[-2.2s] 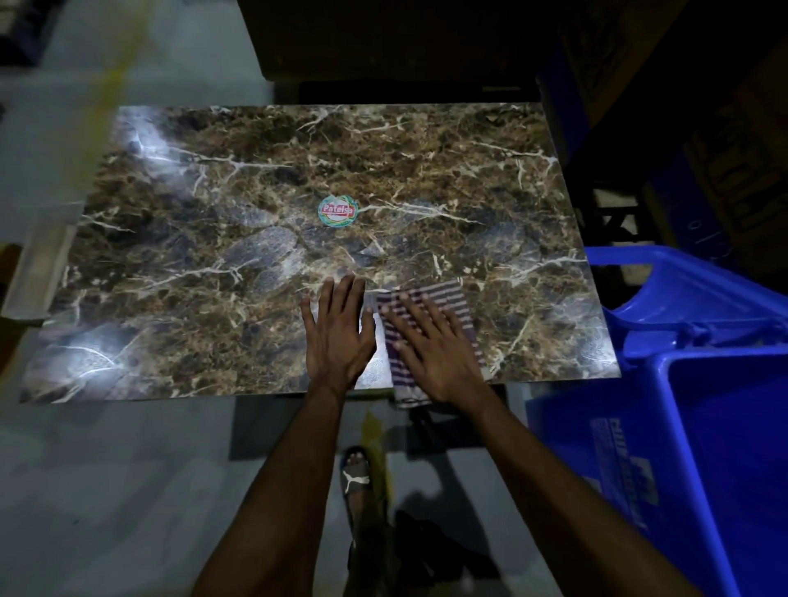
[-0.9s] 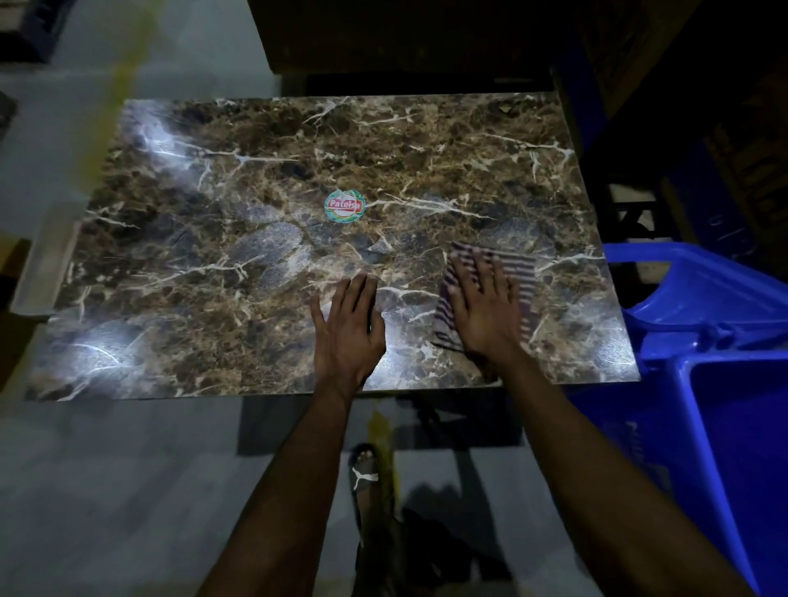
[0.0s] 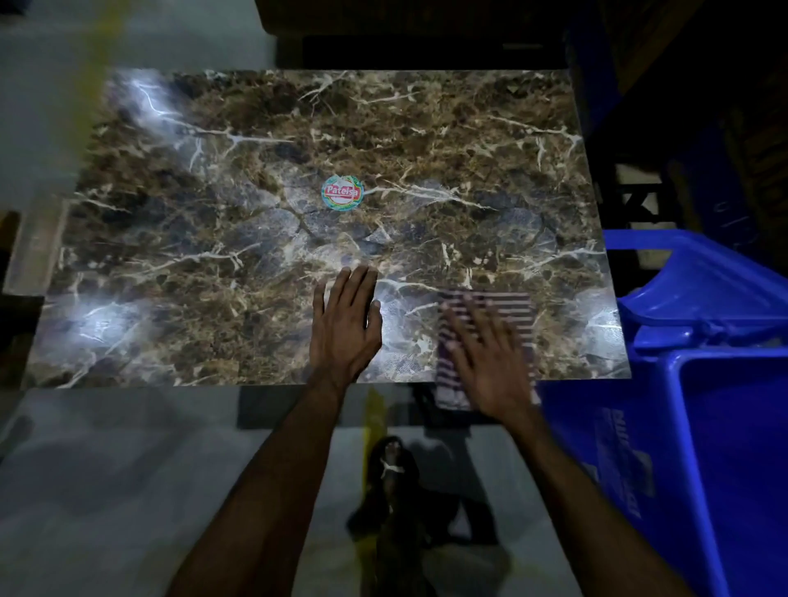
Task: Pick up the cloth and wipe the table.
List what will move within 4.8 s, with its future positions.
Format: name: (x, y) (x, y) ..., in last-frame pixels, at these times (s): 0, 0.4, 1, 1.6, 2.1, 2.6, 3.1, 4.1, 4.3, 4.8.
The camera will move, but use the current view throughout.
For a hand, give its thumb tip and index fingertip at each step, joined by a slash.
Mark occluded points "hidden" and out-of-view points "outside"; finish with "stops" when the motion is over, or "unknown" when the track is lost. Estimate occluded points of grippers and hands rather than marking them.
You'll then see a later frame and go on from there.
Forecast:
purple and white striped cloth: (486, 350) (457, 325) (502, 323) (533, 331) (552, 327) (583, 303) (586, 289) (484, 238) (434, 240) (428, 198)
left hand: (373, 302)/(368, 270) (392, 312)/(387, 275) (449, 310)/(441, 278) (465, 313)/(456, 278) (476, 325)/(468, 286) (468, 315)/(450, 275) (468, 315)/(451, 273) (382, 241)/(375, 218) (374, 240)/(371, 215) (382, 179)/(383, 171)
right hand: (454, 341)/(454, 303) (426, 319)/(427, 282) (474, 324)/(470, 288) (503, 331)/(501, 295) (522, 320)/(526, 284) (556, 294)/(567, 264) (561, 275)/(571, 245) (453, 231)/(456, 199) (406, 245)/(399, 215) (402, 195)/(402, 165)

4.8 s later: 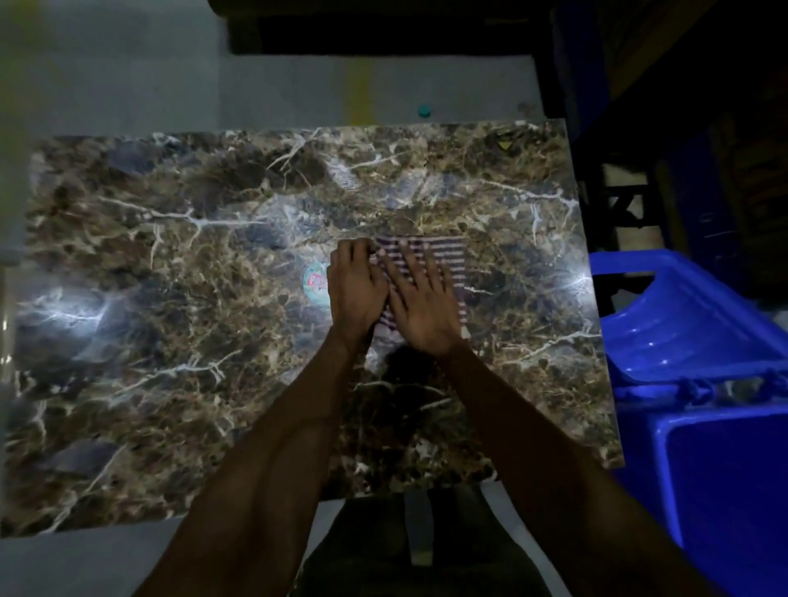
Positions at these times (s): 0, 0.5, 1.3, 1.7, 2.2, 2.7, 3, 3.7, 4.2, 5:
purple and white striped cloth: (420, 289) (456, 256) (472, 297) (464, 275) (476, 261) (475, 241) (476, 273) (509, 253) (508, 279) (517, 259)
left hand: (370, 268)/(370, 256) (383, 269)/(381, 238) (398, 268)/(389, 234) (398, 264)/(392, 234) (406, 250)/(399, 223) (406, 251)/(402, 216) (406, 249)/(401, 215) (406, 250)/(401, 215) (406, 250)/(402, 214) (420, 256)/(417, 224)
right hand: (392, 288)/(391, 252) (429, 248)/(434, 215) (446, 299)/(439, 265) (435, 271)/(432, 238) (447, 256)/(446, 221) (449, 233)/(451, 200) (451, 276)/(444, 242) (482, 249)/(481, 215) (484, 279)/(478, 246) (489, 251)/(490, 218)

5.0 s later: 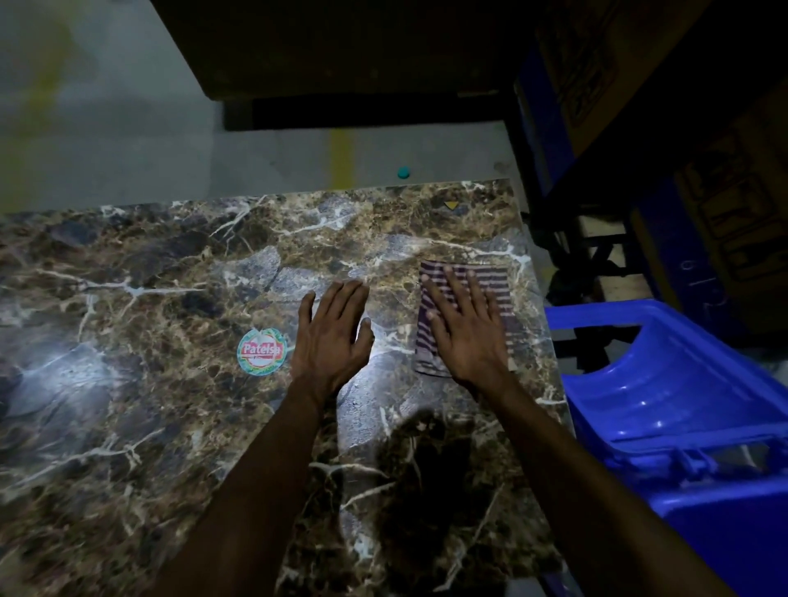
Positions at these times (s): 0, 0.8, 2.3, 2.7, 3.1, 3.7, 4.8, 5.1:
purple and white striped cloth: (465, 320) (444, 329) (526, 330) (519, 356) (488, 323) (488, 304) (488, 242) (509, 259)
left hand: (363, 320)/(361, 286) (367, 319)/(362, 286) (422, 363)/(410, 327) (422, 362)/(412, 328) (426, 360)/(413, 317) (425, 290)/(411, 270) (431, 265)/(421, 228) (432, 263)/(423, 226)
right hand: (436, 313)/(435, 278) (415, 326)/(411, 289) (497, 321)/(497, 287) (489, 349)/(484, 314) (456, 320)/(453, 284) (459, 299)/(458, 265) (460, 232)/(461, 202) (481, 254)/(476, 222)

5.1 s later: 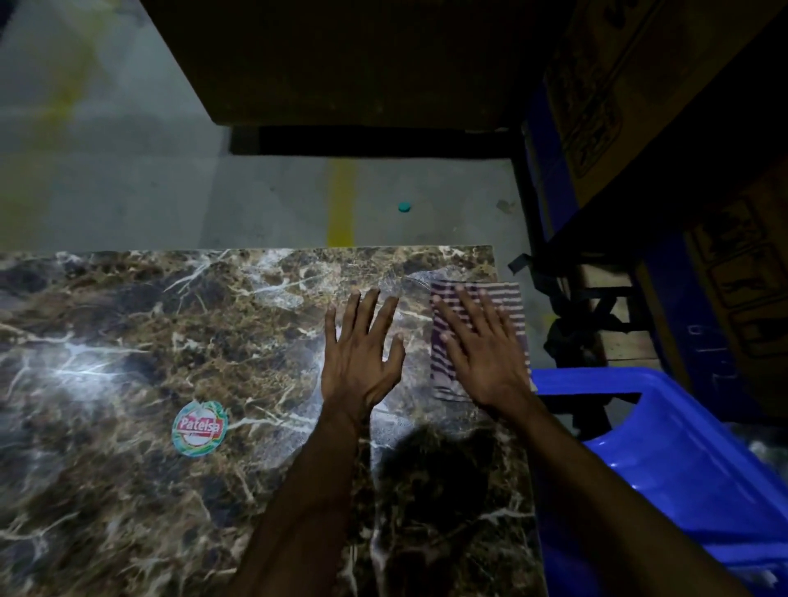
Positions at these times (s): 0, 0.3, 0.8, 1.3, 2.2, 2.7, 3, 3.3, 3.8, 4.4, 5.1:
purple and white striped cloth: (479, 341) (470, 294) (480, 303) (460, 322) (404, 324) (317, 319) (315, 290) (282, 306) (290, 299) (321, 298) (371, 303)
left hand: (396, 338)/(389, 297) (396, 336)/(389, 295) (397, 336)/(390, 294) (389, 338)/(383, 295) (327, 338)/(334, 313) (225, 316)/(230, 292) (228, 314)/(230, 279) (228, 313)/(231, 278) (231, 312)/(234, 276) (268, 301)/(265, 271) (282, 303)/(274, 271)
right hand: (450, 333)/(446, 297) (440, 283)/(443, 251) (453, 293)/(453, 260) (432, 314)/(428, 279) (380, 319)/(380, 286) (293, 317)/(288, 284) (289, 283)/(297, 252) (258, 309)/(252, 274) (263, 299)/(257, 266) (294, 298)/(289, 266) (343, 301)/(340, 267)

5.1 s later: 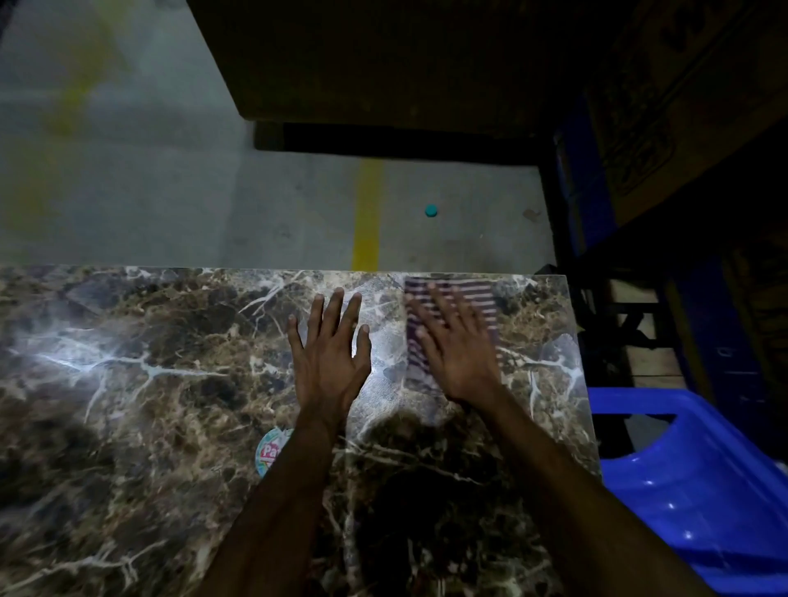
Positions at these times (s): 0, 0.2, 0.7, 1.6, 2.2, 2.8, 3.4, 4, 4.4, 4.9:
purple and white striped cloth: (452, 334) (457, 306) (475, 307) (471, 339) (422, 307) (483, 291) (480, 297) (545, 311) (557, 377) (587, 541)
left hand: (360, 329)/(352, 296) (359, 328)/(350, 295) (373, 335)/(360, 298) (383, 338)/(363, 296) (373, 335)/(369, 298) (377, 333)/(372, 293) (385, 336)/(383, 298) (389, 338)/(387, 300) (405, 372)/(394, 332) (462, 558)/(444, 501)
right hand: (424, 330)/(419, 295) (429, 294)/(433, 263) (448, 296)/(449, 266) (444, 334)/(440, 299) (390, 294)/(386, 266) (462, 261)/(467, 269) (454, 277)/(454, 260) (541, 301)/(565, 276) (565, 367)/(591, 349) (600, 531)/(611, 518)

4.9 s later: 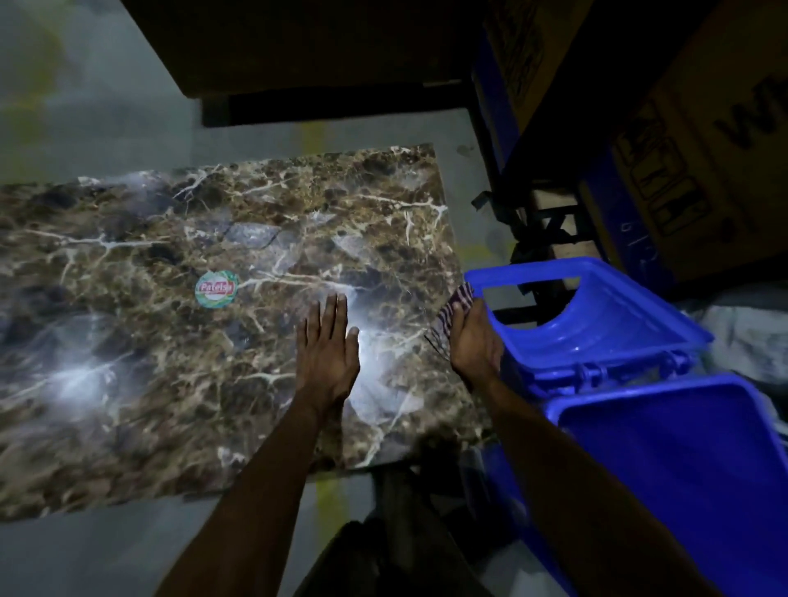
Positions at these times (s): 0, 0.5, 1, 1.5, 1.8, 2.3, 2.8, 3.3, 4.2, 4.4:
purple and white striped cloth: (457, 322) (484, 435) (437, 439) (407, 422) (456, 404) (401, 424) (362, 416) (299, 405) (246, 260) (217, 284)
left hand: (351, 330)/(339, 301) (376, 451)/(353, 403) (380, 452)/(357, 407) (366, 471)/(354, 412) (313, 493)/(294, 448) (285, 504)/(273, 455) (253, 503)/(253, 477) (194, 446)/(178, 402) (155, 326)/(166, 256) (142, 297)/(136, 244)
right hand: (460, 307)/(476, 307) (482, 427)/(497, 414) (406, 441)/(402, 400) (371, 437)/(372, 396) (423, 396)/(439, 357) (374, 431)/(372, 388) (336, 432)/(320, 393) (275, 421)/(261, 383) (216, 251)/(237, 226) (193, 294)/(191, 264)

